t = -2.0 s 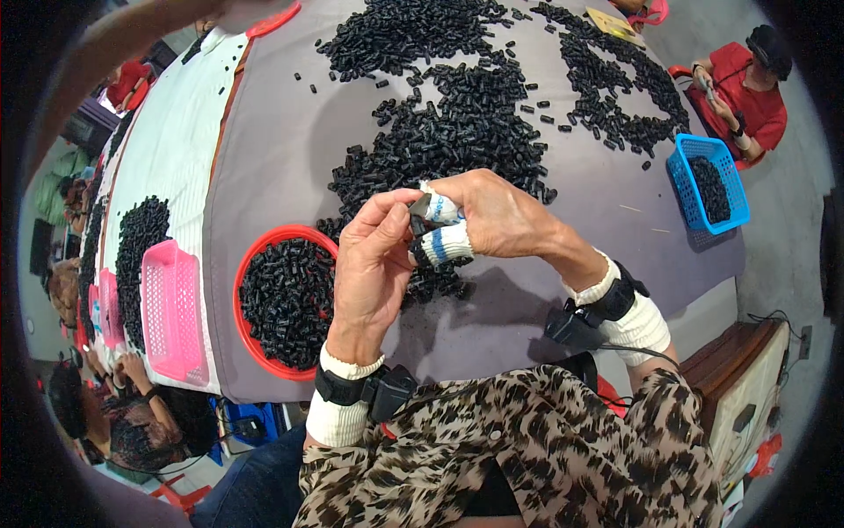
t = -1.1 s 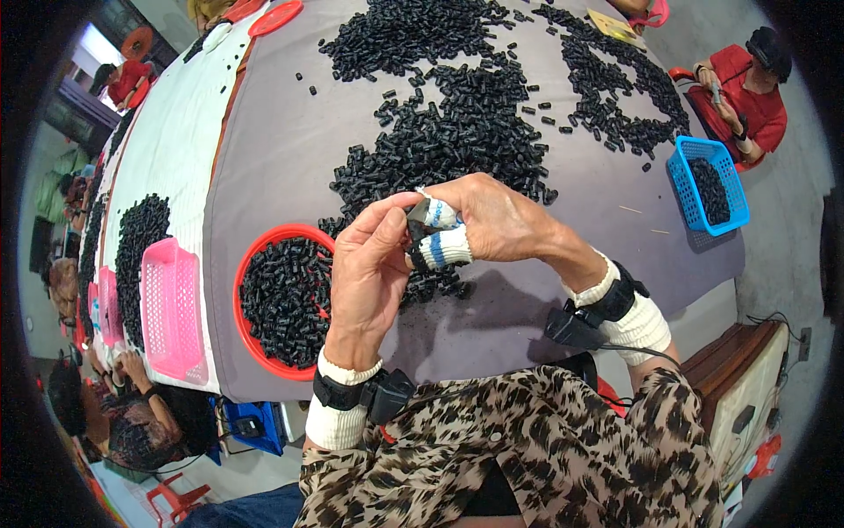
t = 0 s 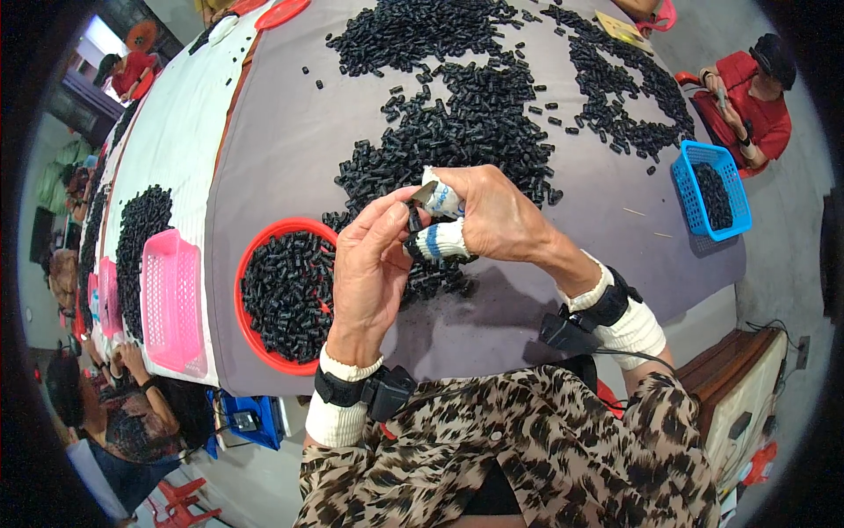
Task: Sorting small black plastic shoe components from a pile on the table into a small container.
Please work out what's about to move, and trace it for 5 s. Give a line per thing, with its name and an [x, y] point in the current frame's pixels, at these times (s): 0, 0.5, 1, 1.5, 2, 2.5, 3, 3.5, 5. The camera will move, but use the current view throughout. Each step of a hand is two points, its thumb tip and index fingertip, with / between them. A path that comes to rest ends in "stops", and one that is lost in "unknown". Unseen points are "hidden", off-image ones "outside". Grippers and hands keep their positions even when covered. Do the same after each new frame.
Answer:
small cloth-wrapped trimming blade: [425, 194] [420, 201] [416, 212] [409, 202] [410, 213] [451, 168] [475, 178] [433, 178] [394, 190]
left hand: [396, 207]/[413, 188] [388, 212]/[408, 189] [394, 213]/[409, 195] [380, 209]/[398, 192] [385, 209]/[401, 194] [292, 262]/[285, 249] [416, 220]/[407, 211] [383, 221]/[381, 200] [365, 201]/[380, 176]
right hand: [416, 245]/[431, 215] [414, 250]/[424, 222] [417, 253]/[419, 227] [406, 249]/[422, 223] [407, 254]/[421, 231] [450, 190]/[450, 190] [470, 205]/[484, 206] [429, 212]/[437, 198] [386, 243]/[412, 209]

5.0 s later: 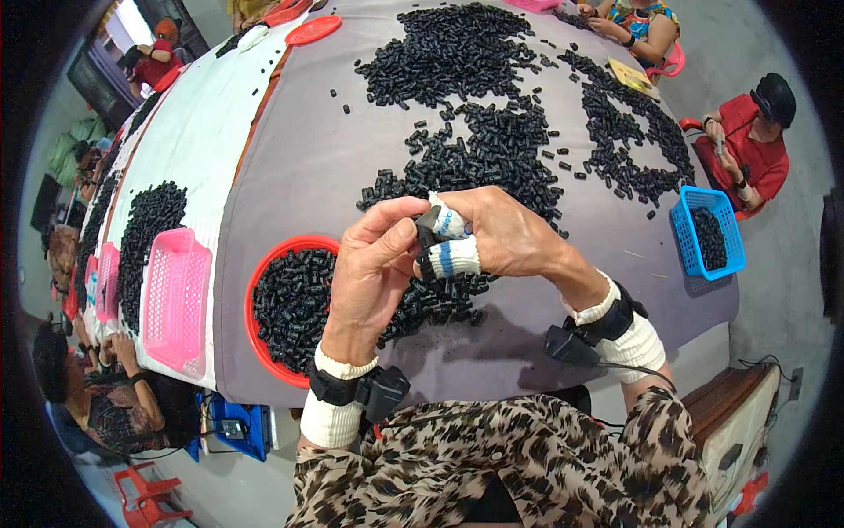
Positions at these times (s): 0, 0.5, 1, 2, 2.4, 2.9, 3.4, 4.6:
small cloth-wrapped trimming blade: [430, 218] [432, 220] [430, 231] [437, 230] [445, 219] [448, 216] [446, 220] [438, 239]
small black plastic component: [425, 234] [426, 240] [421, 239] [427, 243] [435, 236] [431, 237] [433, 239] [430, 253]
left hand: [405, 225]/[419, 204] [411, 222]/[424, 203] [408, 221]/[420, 206] [412, 226]/[426, 209] [423, 228]/[430, 205] [407, 227]/[427, 206] [415, 232]/[426, 208] [420, 237]/[428, 217]
right hand: [421, 264]/[443, 237] [423, 261]/[436, 239] [426, 268]/[439, 246] [430, 271]/[438, 244] [433, 263]/[449, 236] [435, 263]/[447, 236] [437, 266]/[451, 240] [439, 271]/[451, 253]

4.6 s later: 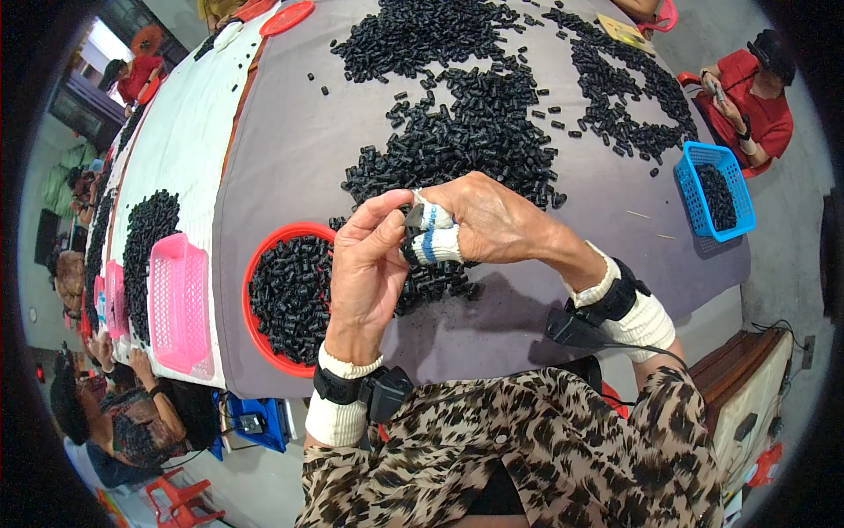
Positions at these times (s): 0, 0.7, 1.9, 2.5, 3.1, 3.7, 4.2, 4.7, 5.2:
small cloth-wrapped trimming blade: [415, 215] [419, 219] [466, 188] [461, 177] [441, 180] [436, 190] [425, 202] [427, 206] [423, 215]
small black plastic component: [407, 231] [387, 224] hidden hidden hidden hidden hidden hidden hidden
small black plastic component: hidden hidden hidden [432, 214] [414, 212] [411, 214] [416, 223] stops
left hand: [394, 215]/[402, 193] [368, 217]/[375, 197] [414, 218]/[412, 210] [428, 222]/[425, 206] [412, 218]/[414, 192] [389, 209]/[410, 183] [393, 211]/[412, 188] [398, 215]/[418, 192] [399, 208]/[416, 189]
right hand: [418, 250]/[432, 228] [423, 251]/[433, 233] [473, 212]/[484, 208] [461, 204]/[473, 203] [437, 215]/[438, 209] [429, 225]/[430, 211] [428, 252]/[440, 221] [432, 253]/[447, 223] [422, 252]/[433, 224]

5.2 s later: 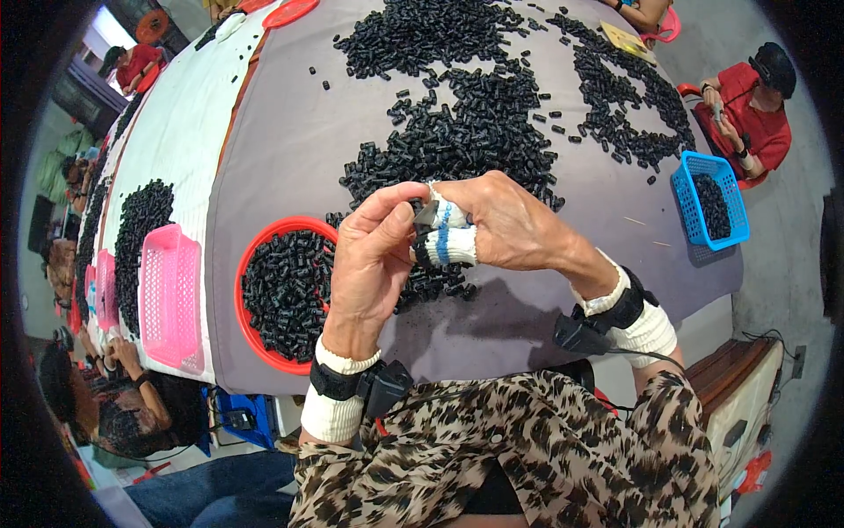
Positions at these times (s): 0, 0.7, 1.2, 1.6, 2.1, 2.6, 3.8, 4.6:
small cloth-wrapped trimming blade: [427, 213] [440, 189] [436, 199] [437, 206] [438, 207] [448, 198] [433, 217] [478, 137]
left hand: [404, 204]/[421, 186] [405, 212]/[416, 181] [412, 218]/[422, 186] [414, 209]/[430, 186] [413, 204]/[428, 186] [416, 206]/[433, 185] [410, 215]/[425, 195] [352, 243]/[352, 234]
right hand: [425, 250]/[437, 222] [428, 235]/[445, 210] [430, 246]/[448, 219] [437, 249]/[453, 225] [438, 244]/[453, 225] [443, 243]/[451, 219] [430, 251]/[440, 230] [483, 158]/[475, 170]

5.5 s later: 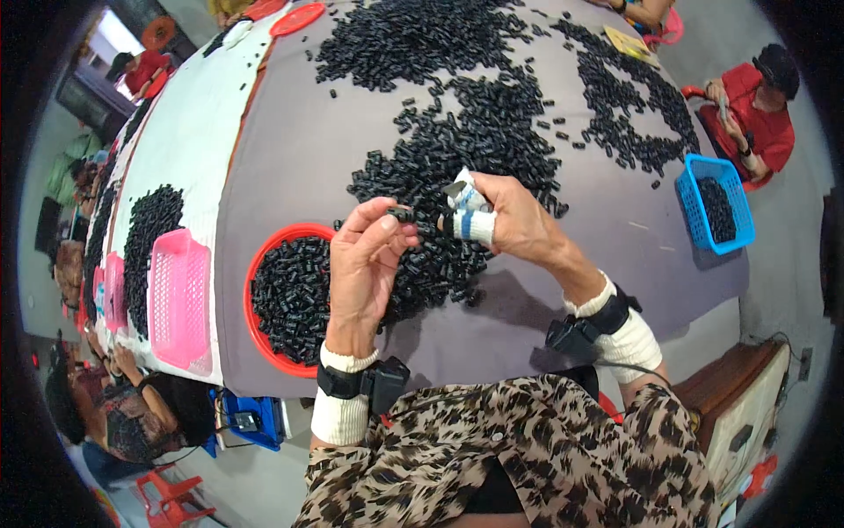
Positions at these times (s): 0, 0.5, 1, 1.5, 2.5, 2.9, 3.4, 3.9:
small cloth-wrapped trimming blade: [455, 190] [408, 162] [425, 136] [413, 189] [434, 188] [442, 187] [448, 186] [435, 199]
small black plastic component: [401, 214] [403, 212] [385, 203] [402, 210] [410, 205] [419, 204] [418, 201] [422, 219]
left hand: [389, 218]/[391, 201] [389, 229]/[390, 210] [366, 206]/[386, 179] [379, 204]/[402, 179] [389, 199]/[403, 178] [396, 197]/[411, 179] [396, 193]/[410, 180] [397, 200]/[416, 186]
right hand: [447, 224]/[453, 213] [402, 204]/[409, 199] [412, 187]/[415, 174] [408, 244]/[425, 211] [423, 231]/[434, 202] [428, 223]/[442, 201] [430, 223]/[437, 214] [426, 248]/[443, 219]

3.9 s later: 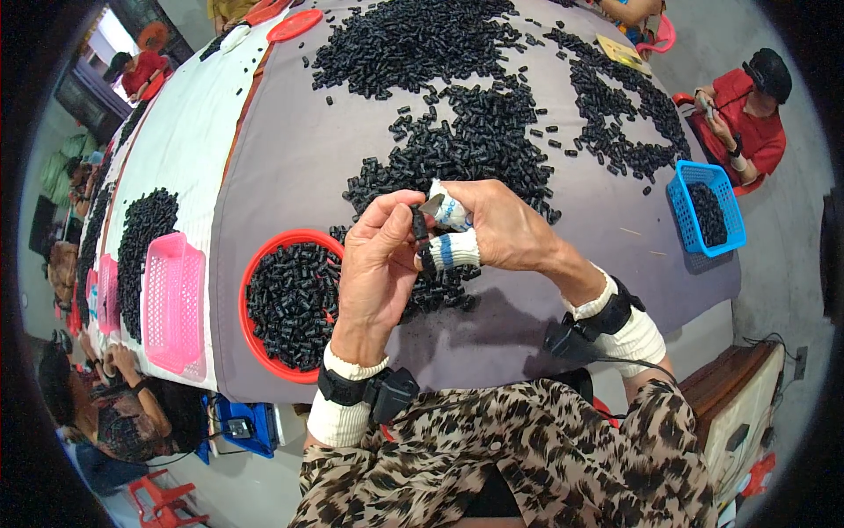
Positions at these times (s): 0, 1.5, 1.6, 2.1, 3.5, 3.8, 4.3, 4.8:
small cloth-wrapped trimming blade: [433, 205] [430, 216] [430, 217] [436, 212] [433, 218] [432, 219] [432, 217] [428, 225]
left hand: [396, 206]/[414, 192] [409, 216]/[426, 201] [410, 217]/[426, 202] [404, 220]/[423, 201] stops
right hand: [424, 253]/[440, 225] [424, 255]/[437, 231] [424, 255]/[437, 231] [428, 262]/[438, 234] [429, 264]/[439, 237] [431, 264]/[440, 238] [428, 259]/[433, 232] [425, 260]/[438, 242]

